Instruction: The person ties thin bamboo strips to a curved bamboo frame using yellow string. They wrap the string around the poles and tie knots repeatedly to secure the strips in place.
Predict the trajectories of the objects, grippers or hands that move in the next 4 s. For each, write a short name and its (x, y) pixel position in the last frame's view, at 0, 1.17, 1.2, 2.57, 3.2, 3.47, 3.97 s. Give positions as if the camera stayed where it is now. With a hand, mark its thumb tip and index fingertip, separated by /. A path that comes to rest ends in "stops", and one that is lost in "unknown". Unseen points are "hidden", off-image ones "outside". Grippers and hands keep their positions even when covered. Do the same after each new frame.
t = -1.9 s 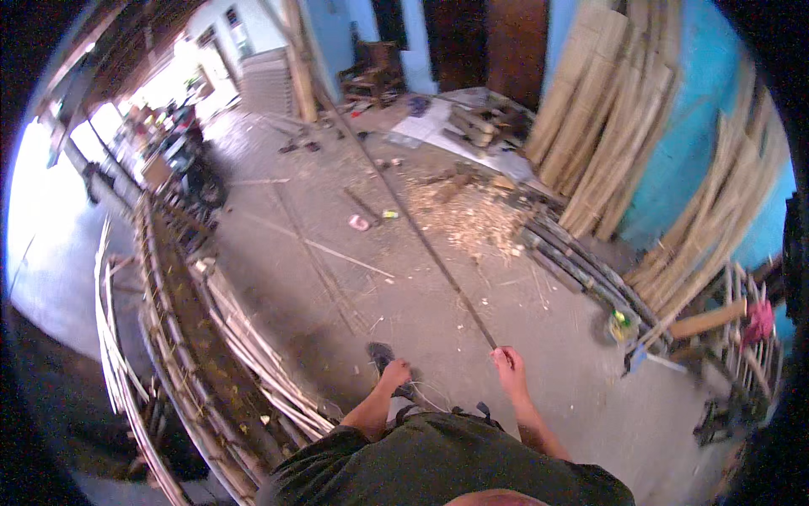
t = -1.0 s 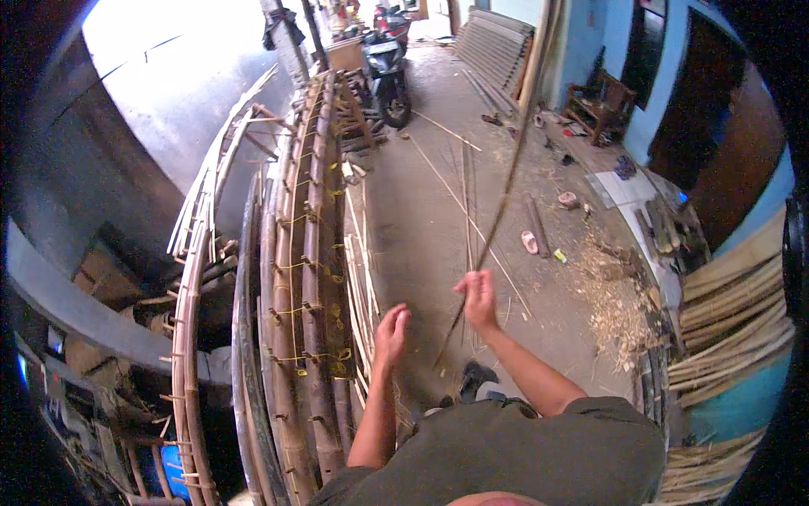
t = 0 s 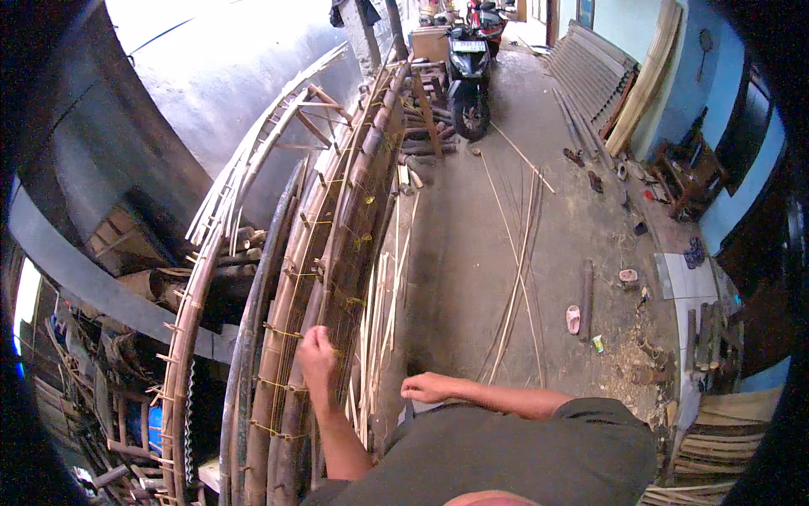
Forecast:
thin bamboo strip: (336, 240) (318, 221) (317, 219) (353, 141) stops
yellow string bundle: hidden hidden hidden (397, 98) (420, 114) (430, 95) (436, 53)
left hand: (322, 329)/(324, 329) (304, 231)/(299, 237) (308, 224)/(302, 229) (394, 108)/(391, 110) (411, 104)/(405, 109) (399, 93)/(395, 92) (395, 103)/(395, 103)
right hand: (405, 395)/(404, 392) (412, 267)/(415, 271) (410, 261)/(413, 264) (414, 113)/(413, 108) (432, 133)/(438, 135) (440, 112)/(444, 118) (441, 76)/(443, 78)

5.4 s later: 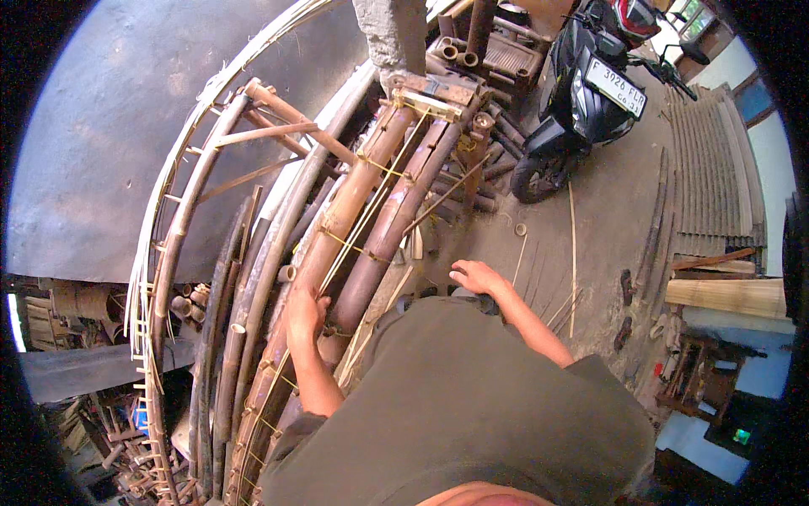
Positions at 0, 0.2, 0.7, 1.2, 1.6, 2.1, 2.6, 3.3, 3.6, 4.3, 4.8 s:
thin bamboo strip: (286, 357) (284, 342) (304, 320) hidden hidden hidden hidden hidden hidden hidden hidden
yellow string bundle: hidden hidden hidden (343, 144) (268, 156) (415, 246) hidden hidden hidden hidden hidden
yellow string bundle: hidden hidden hidden hidden hidden hidden (482, 128) (387, 81) (387, 153) hidden hidden
left hand: (320, 294)/(311, 288) (312, 275)/(308, 272) (365, 210)/(363, 209) (385, 195)/(372, 197) (380, 183)/(376, 189) (338, 150)/(336, 156) (417, 129)/(411, 128) (414, 133)/(410, 136) (408, 109)/(411, 115) (298, 154)/(290, 154) (353, 250)/(345, 245)
right hand: (453, 275)/(456, 267) (455, 268)/(456, 263) (430, 218)/(424, 215) (377, 164)/(376, 175) (334, 163)/(356, 176) (434, 225)/(443, 225) (474, 127)/(468, 128) (402, 69)/(413, 88) (471, 164)/(480, 172) (469, 217)/(452, 230) (294, 288)/(299, 291)

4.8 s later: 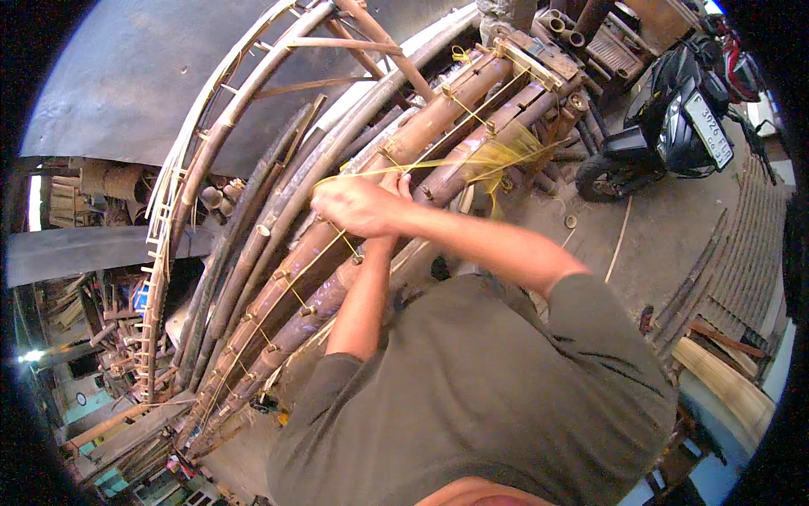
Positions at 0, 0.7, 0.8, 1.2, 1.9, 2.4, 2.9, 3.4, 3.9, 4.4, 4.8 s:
yellow string bundle: (499, 158) (428, 199) (508, 176) hidden hidden hidden hidden hidden hidden hidden hidden
yellow string bundle: hidden hidden hidden hidden (225, 185) (341, 321) hidden hidden hidden hidden hidden
yellow string bundle: hidden hidden hidden hidden hidden hidden hidden (204, 268) (243, 227) hidden hidden
left hand: (411, 181)/(404, 174) (365, 120)/(374, 124) (354, 113)/(357, 116) (320, 170)/(312, 163) (341, 227)/(344, 226) (312, 183)/(313, 185) (301, 282)/(298, 275) (290, 276)/(294, 272) (270, 231)/(273, 229) (268, 321)/(269, 311) (264, 308)/(270, 303)
right hand: (339, 201)/(343, 205) (452, 218)/(457, 236) (565, 187)/(554, 204) (480, 260)/(456, 263) (297, 226)/(313, 241) (377, 296)/(391, 295) (329, 294)/(320, 294) (242, 273)/(259, 287) (316, 336)/(328, 335) (303, 331)/(296, 334) (236, 297)/(254, 279)

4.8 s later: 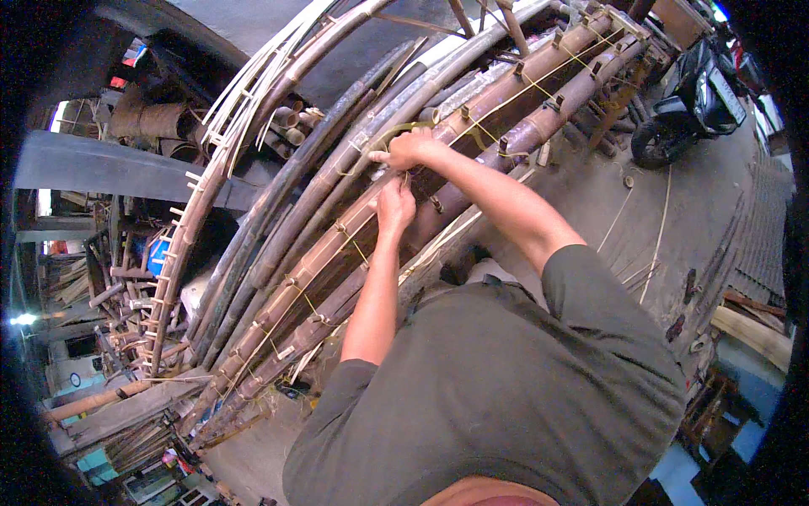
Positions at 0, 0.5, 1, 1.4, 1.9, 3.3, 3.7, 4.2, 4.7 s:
yellow string bundle: (394, 132) (471, 181) (478, 215) (456, 233) stops
yellow string bundle: hidden hidden hidden hidden hidden (401, 177) (228, 236) (393, 312) hidden
left hand: (406, 177)/(407, 180) (378, 144)/(383, 144) (239, 147)/(245, 145) (350, 248)/(349, 239) (353, 236)/(357, 232) (317, 204)/(315, 206) (208, 211)/(214, 201) (313, 290)/(309, 280) (304, 285)/(308, 278)
right hand: (376, 156)/(397, 144) (466, 198)/(465, 196) (473, 234)/(468, 229) (398, 263)/(387, 273) (316, 224)/(339, 213) (427, 185)/(436, 188) (312, 249)/(317, 228) (353, 297)/(342, 296) (257, 302)/(266, 304)

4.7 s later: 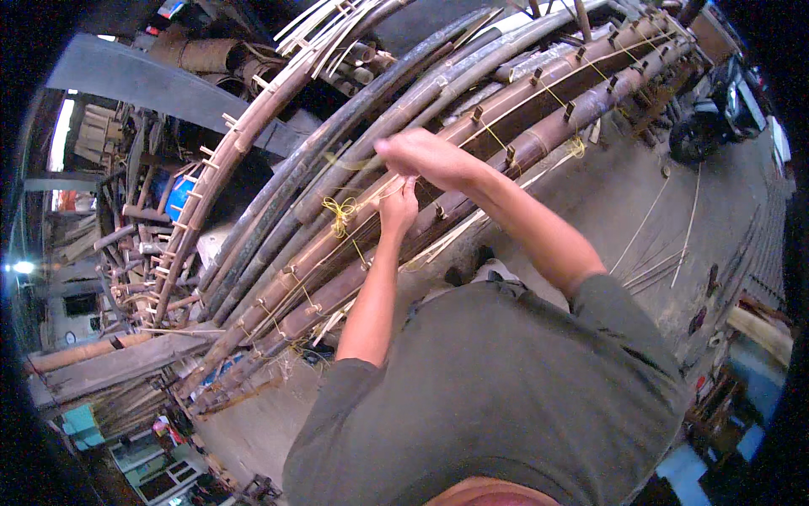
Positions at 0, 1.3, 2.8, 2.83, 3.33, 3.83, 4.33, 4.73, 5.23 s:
yellow string bundle: (339, 213) (358, 187) hidden hidden hidden hidden hidden hidden hidden
yellow string bundle: hidden hidden hidden hidden (242, 276) (302, 325) (327, 339) hidden hidden
yellow string bundle: hidden hidden hidden hidden hidden hidden hidden (239, 294) (275, 347)
left hand: (411, 179)/(412, 175) (369, 235)/(357, 224) (306, 279)/(306, 274) (311, 278)/(309, 271) (307, 271)/(311, 266) (285, 221)/(288, 221) (282, 310)/(282, 306) (278, 301)/(282, 297) (244, 259)/(251, 258)
right hand: (383, 161)/(381, 176) (355, 257)/(349, 261) (340, 306)/(331, 306) (341, 301)/(332, 300) (265, 272)/(283, 277) (314, 333)/(316, 331) (298, 324)/(293, 325) (239, 291)/(256, 292) (279, 356)/(284, 353)

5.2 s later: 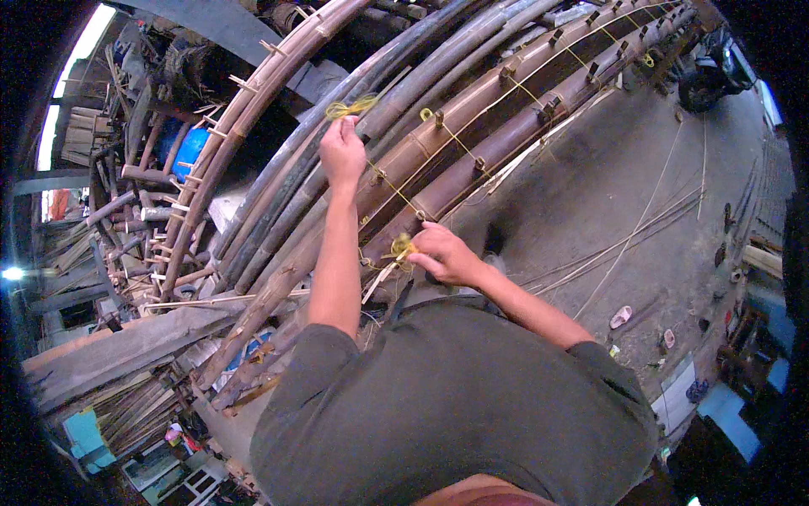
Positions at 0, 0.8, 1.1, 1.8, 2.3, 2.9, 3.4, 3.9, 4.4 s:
thin bamboo strip: hidden hidden hidden hidden (625, 239) (625, 239) (650, 217) (665, 223) (770, 239)
yellow string bundle: hidden (284, 278) (405, 355) (468, 259) hidden hidden hidden hidden hidden
left hand: (354, 127)/(356, 133) (359, 239)/(358, 231) (351, 238)/(355, 237) (335, 177)/(331, 174) (540, 112)/(535, 99) (629, 200)/(628, 199) (610, 214)/(613, 206) (613, 220)/(614, 209) (680, 198)/(678, 185)
right hand: (417, 253)/(419, 252) (291, 245)/(311, 233) (331, 302)/(361, 300) (482, 235)/(471, 251) (557, 258)/(557, 258) (583, 307)/(577, 313) (614, 242)/(610, 246) (630, 250)/(628, 251) (732, 224)/(727, 223)

